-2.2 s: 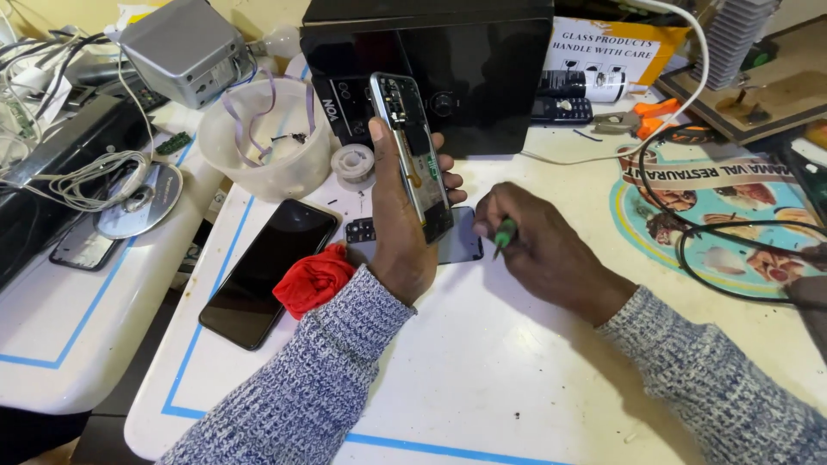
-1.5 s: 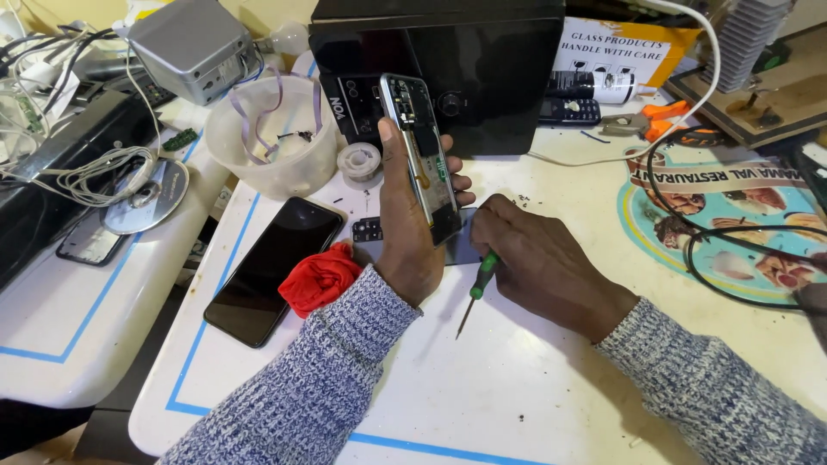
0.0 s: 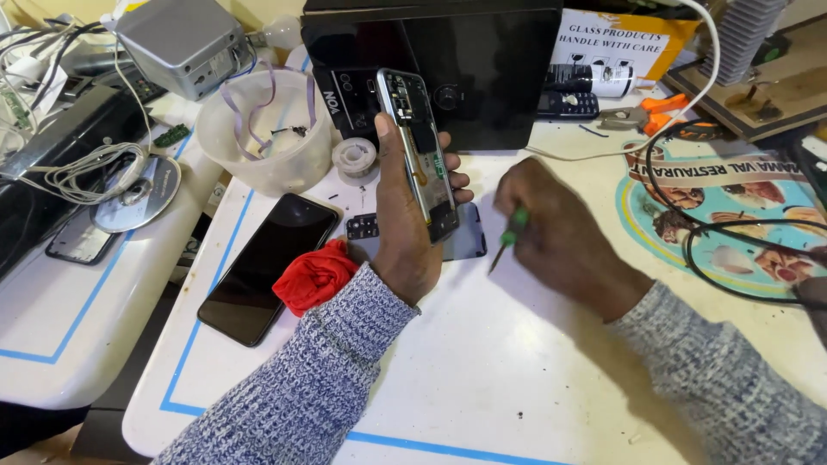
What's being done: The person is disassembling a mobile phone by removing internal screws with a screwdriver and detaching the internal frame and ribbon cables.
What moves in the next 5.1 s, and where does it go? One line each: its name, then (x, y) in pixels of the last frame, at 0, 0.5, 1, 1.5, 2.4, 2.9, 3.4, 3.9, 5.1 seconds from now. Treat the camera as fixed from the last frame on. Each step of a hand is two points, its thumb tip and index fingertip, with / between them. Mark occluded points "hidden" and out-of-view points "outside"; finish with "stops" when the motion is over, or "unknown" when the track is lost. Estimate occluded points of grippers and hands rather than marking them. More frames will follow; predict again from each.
opened smartphone with exposed battery: (419, 155) (423, 156) (424, 142) (418, 142) (430, 155) (441, 158) stops
green-handled screwdriver: (513, 230) (541, 207) (562, 191) (561, 225) (549, 231) (543, 231) (554, 221) (553, 223) (576, 171)
left hand: (375, 121)/(446, 139) (374, 123)/(457, 135) (363, 115)/(471, 112) (359, 115)/(463, 112) (380, 127)/(466, 134) (395, 127)/(475, 141) (395, 128)/(472, 141) (391, 130)/(473, 138) (385, 134)/(477, 137)
right hand: (521, 231)/(510, 211) (524, 199)/(544, 193) (581, 191)/(571, 185) (540, 232)/(554, 208) (528, 241)/(541, 217) (539, 220)/(547, 236) (545, 230)/(539, 210) (546, 214)/(547, 207) (552, 191)/(567, 215)

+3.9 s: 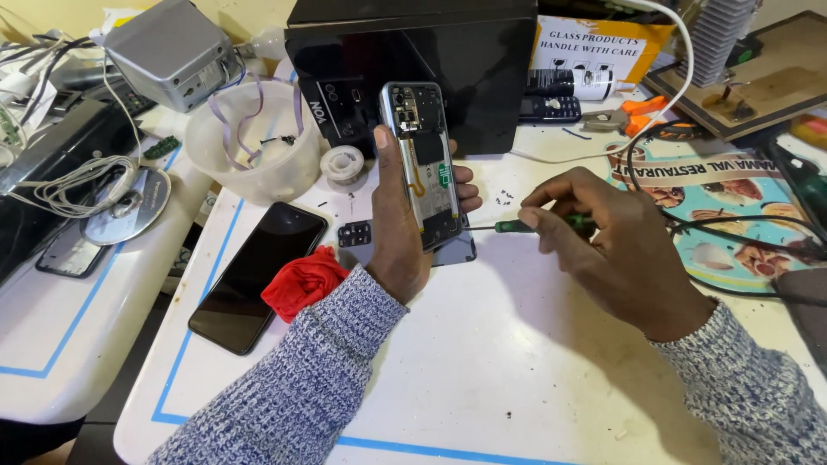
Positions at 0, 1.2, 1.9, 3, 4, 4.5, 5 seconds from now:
opened smartphone with exposed battery: (423, 165) (423, 166) (438, 173) (418, 172) (409, 170) (409, 169) (425, 159)
green-handled screwdriver: (536, 225) (557, 173) (482, 252) (579, 161) (569, 180) (551, 162) (620, 130)
left hand: (374, 138)/(457, 144) (369, 142)/(460, 143) (392, 147)/(473, 155) (363, 142)/(450, 150) (353, 139)/(442, 149) (348, 137)/(442, 148) (368, 124)/(470, 142)
right hand: (529, 216)/(530, 210) (534, 194)/(550, 217) (499, 252)/(489, 246) (527, 197)/(535, 192) (525, 209)/(569, 213) (495, 214)/(553, 191) (561, 150)/(604, 172)

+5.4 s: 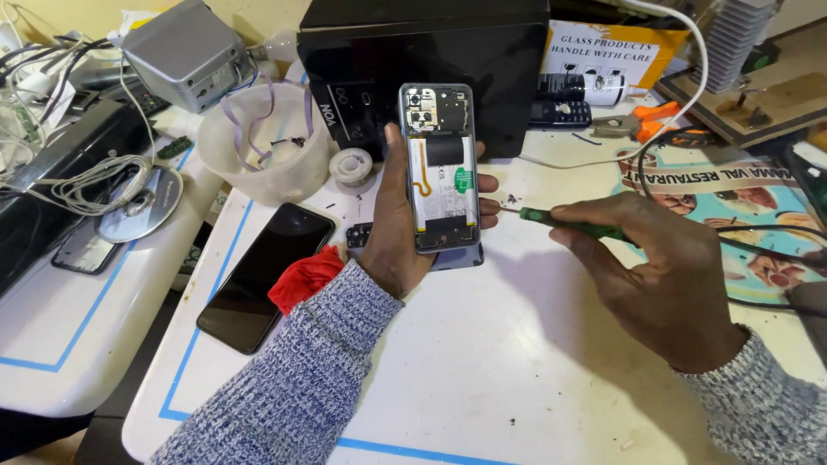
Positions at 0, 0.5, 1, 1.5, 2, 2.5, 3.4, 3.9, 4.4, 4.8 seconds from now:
green-handled screwdriver: (569, 223) (558, 245) (551, 247) (558, 241) (551, 239) (556, 237) (555, 231) (554, 230) (559, 229) (580, 209)
left hand: (386, 132)/(484, 149) (382, 131)/(478, 149) (396, 148)/(469, 160) (400, 151)/(473, 163) (405, 149)/(475, 163) (397, 148)/(470, 153) (389, 149)/(466, 154) (389, 149)/(466, 154) (385, 151)/(463, 154) (381, 149)/(464, 150)
right hand: (559, 236)/(560, 211) (545, 255)/(554, 234) (539, 249)/(539, 243) (536, 248)/(540, 234) (552, 244)/(531, 249) (547, 230)/(546, 220) (546, 227)/(554, 217) (547, 225)/(552, 221) (551, 240)/(549, 221) (577, 214)/(576, 193)

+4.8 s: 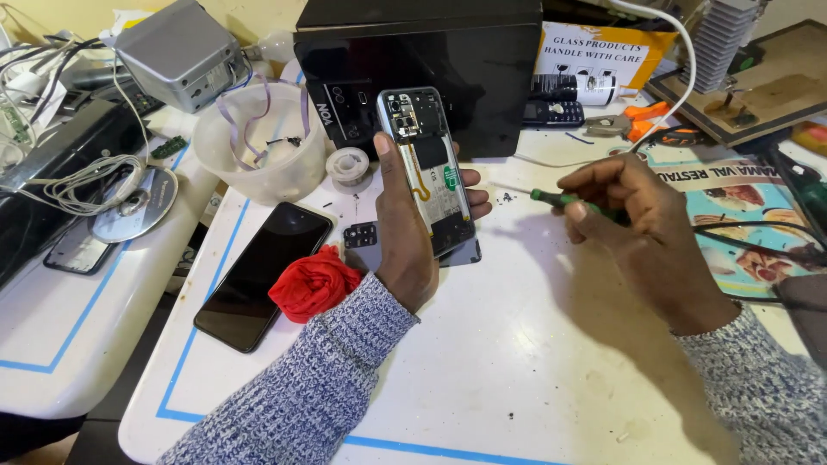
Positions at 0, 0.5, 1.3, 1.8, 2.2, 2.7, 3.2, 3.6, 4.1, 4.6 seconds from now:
opened smartphone with exposed battery: (426, 172) (447, 175) (441, 174) (432, 171) (429, 158) (424, 162) (426, 156) (424, 149) stops
green-handled screwdriver: (572, 204) (522, 246) (542, 200) (538, 168) (580, 177) (534, 157) (560, 209) (547, 242) (541, 242) (551, 238)
left hand: (377, 145)/(459, 148) (404, 148)/(478, 158) (394, 145)/(468, 151) (382, 140)/(462, 150) (377, 124)/(468, 139) (373, 132)/(459, 143) (371, 122)/(471, 138) (361, 121)/(472, 125) stops
right hand: (570, 209)/(568, 189) (502, 237)/(512, 242) (514, 226)/(521, 215) (516, 203)/(520, 192) (523, 212)/(567, 207) (489, 187)/(539, 185) (546, 212)/(555, 196) (542, 241)/(544, 230) (529, 244)/(538, 225) (540, 231)/(548, 217)

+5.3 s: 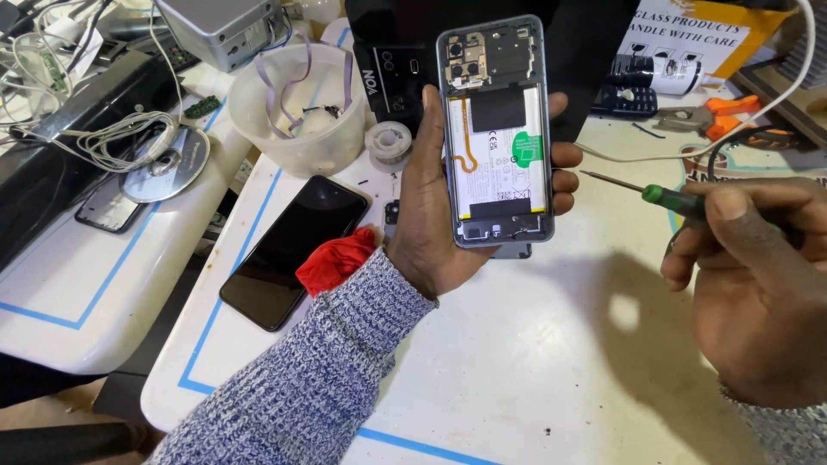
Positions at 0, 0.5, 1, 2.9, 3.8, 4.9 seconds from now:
opened smartphone with exposed battery: (495, 132) (498, 127) (503, 148) (502, 150) (436, 61) (323, 38)
green-handled screwdriver: (685, 204) (710, 177) (680, 178) (706, 206) stops
grey phone back cover: (509, 252) (509, 252) (509, 252) (509, 252) (509, 252) (750, 163)
left hand: (426, 93)/(561, 101) (427, 88)/(566, 102) (458, 100)/(542, 109) (477, 94)/(534, 118) (391, 25)/(484, 22) outside
right hand: (729, 196)/(709, 210) (759, 171)/(740, 184) (679, 178)/(704, 175) unknown

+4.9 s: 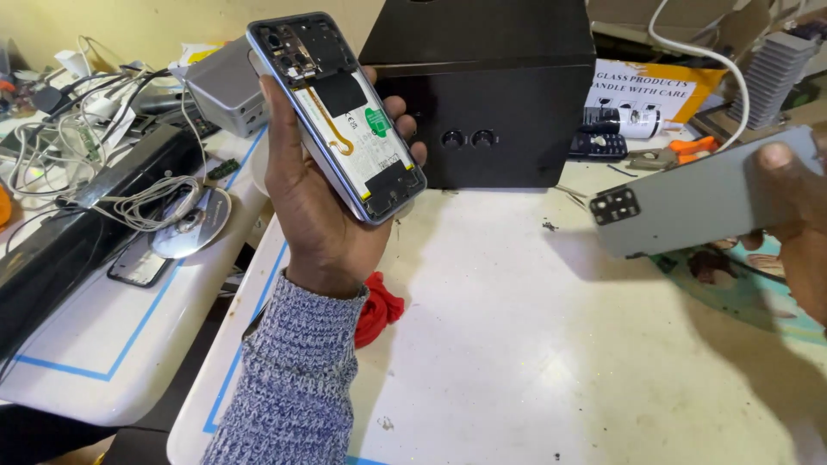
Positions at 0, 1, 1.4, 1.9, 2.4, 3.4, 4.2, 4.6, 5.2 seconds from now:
opened smartphone with exposed battery: (337, 119) (466, 190) (469, 195) (467, 188) (555, 202) (579, 309) (556, 257) (546, 246) (529, 244)
green-handled screwdriver: (581, 201) (615, 229) (583, 244) (665, 206) (652, 209) (642, 228) (667, 226) stops
grey phone back cover: (704, 196) (538, 328) stops
wooden panel with circuit board and heatsink: (769, 123) (769, 123) (769, 123) (769, 123) (769, 123) (769, 123) outside outside outside
left hand: (267, 96)/(372, 72) (431, 149)/(496, 152) (438, 152)/(496, 154) (438, 150)/(490, 150) (561, 245)/(553, 195) (596, 352)/(583, 257) (595, 257)/(558, 213) (574, 225)/(561, 210) (547, 212)/(544, 218)
right hand: (769, 156)/(777, 150) (632, 248)/(636, 240) (598, 260)/(597, 251) (681, 218)/(674, 207) (679, 227)/(664, 201) (640, 245)/(632, 226) outside outside (765, 218)/(786, 212)

